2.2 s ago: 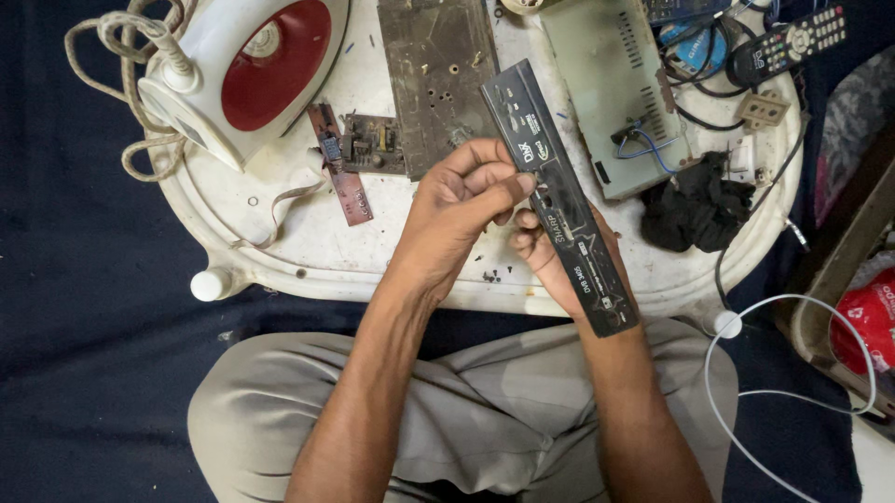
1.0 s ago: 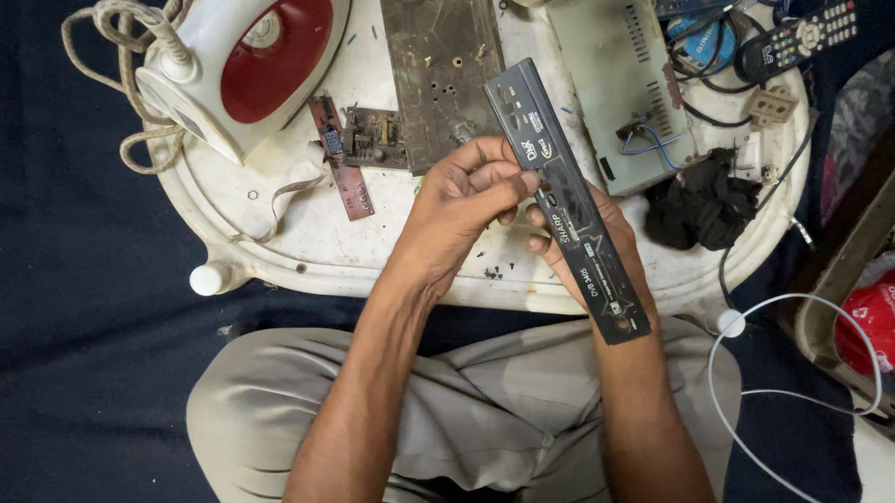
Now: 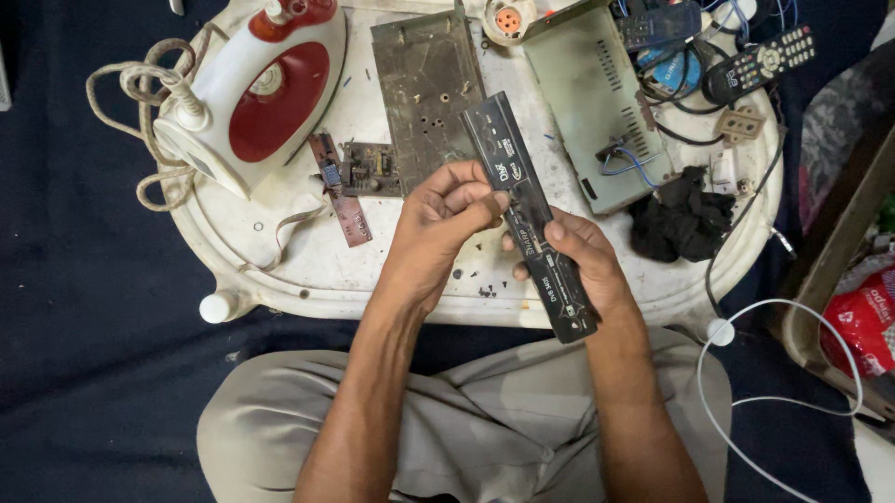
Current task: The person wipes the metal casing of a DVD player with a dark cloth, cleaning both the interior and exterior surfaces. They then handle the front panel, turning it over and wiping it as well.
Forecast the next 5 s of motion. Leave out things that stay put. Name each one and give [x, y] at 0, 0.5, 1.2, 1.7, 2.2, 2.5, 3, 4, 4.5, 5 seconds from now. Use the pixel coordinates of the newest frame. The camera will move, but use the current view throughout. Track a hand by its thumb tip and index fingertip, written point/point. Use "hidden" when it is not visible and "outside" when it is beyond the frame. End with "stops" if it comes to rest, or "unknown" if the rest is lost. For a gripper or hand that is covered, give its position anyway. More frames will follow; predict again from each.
black DVD player front panel: [530, 218] [530, 220] [530, 220] [531, 220] [531, 232] [532, 242] [538, 250] [530, 237] [530, 237] [536, 243]
left hand: [500, 201]/[495, 183] [497, 199]/[494, 182] [502, 208]/[502, 183] [502, 207]/[506, 177] [504, 215]/[506, 182] [508, 230]/[511, 192] [505, 235]/[514, 211] [504, 218]/[502, 192] [508, 222]/[507, 195] [510, 225]/[511, 198]
right hand: [553, 226]/[517, 212] [553, 224]/[517, 213] [550, 227]/[514, 206] [552, 230]/[517, 204] [549, 239]/[515, 209] [553, 252]/[518, 216] [557, 260]/[514, 227] [542, 242]/[512, 221] stops

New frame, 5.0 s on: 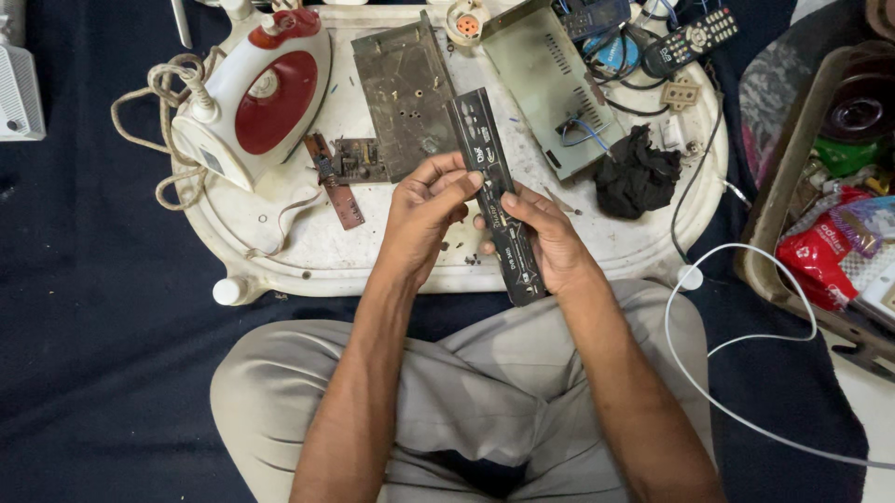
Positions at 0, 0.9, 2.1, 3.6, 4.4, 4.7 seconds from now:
black DVD player front panel: [499, 197] [505, 192] [481, 189] [480, 182] stops
right hand: [506, 194]/[484, 184] [510, 189]/[493, 184] [479, 202]/[486, 177] [487, 190]/[488, 158] [490, 191]/[495, 185] [489, 191]/[496, 183]

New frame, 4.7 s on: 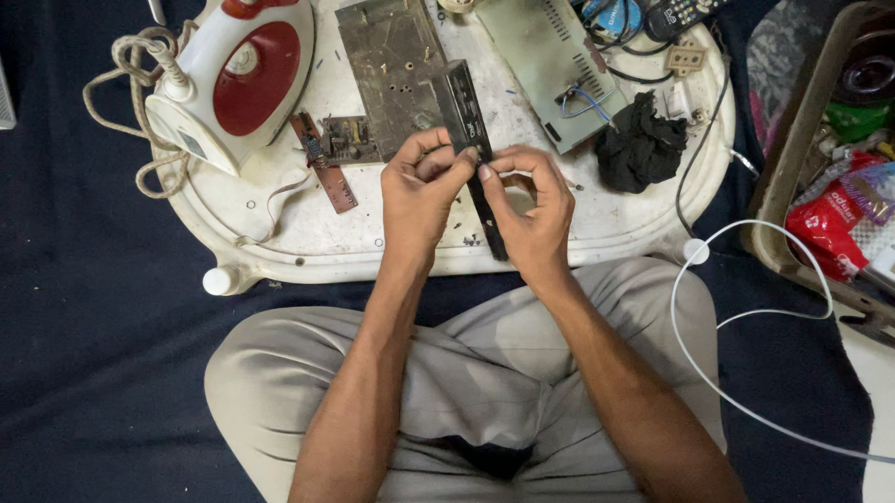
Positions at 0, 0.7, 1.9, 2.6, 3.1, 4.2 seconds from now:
right hand: [486, 173]/[493, 165] [490, 173]/[491, 146] [495, 163]/[497, 152] [492, 164]/[492, 151] [488, 173]/[493, 143] [482, 176]/[500, 138]

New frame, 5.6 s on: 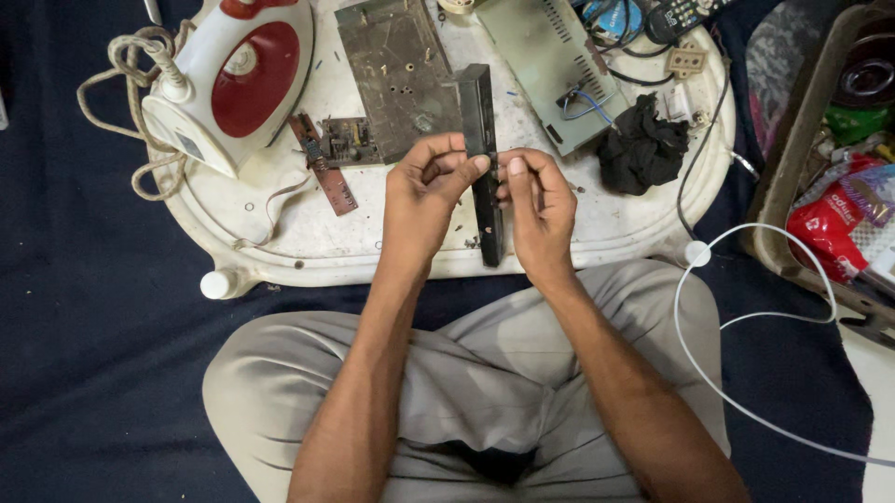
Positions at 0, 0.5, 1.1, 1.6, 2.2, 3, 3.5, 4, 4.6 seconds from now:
black DVD player front panel: [484, 165] [488, 178] [484, 194] [477, 205] [536, 187] [532, 200] [577, 172] [518, 207] [531, 196]
left hand: [479, 164]/[471, 144] [486, 171]/[478, 152] [487, 175]/[478, 159] [481, 169]/[477, 152] [430, 138]/[432, 127] [462, 144]/[463, 163] [456, 154]/[453, 162] [469, 205]/[472, 178] [436, 148]/[477, 158]
right hand: [512, 163]/[502, 155] [502, 170]/[510, 172] [494, 171]/[501, 177] [500, 168]/[485, 188] [544, 158]/[519, 161] [522, 159]/[515, 187] [566, 151]/[563, 176] [515, 169]/[505, 195] [525, 162]/[522, 193]

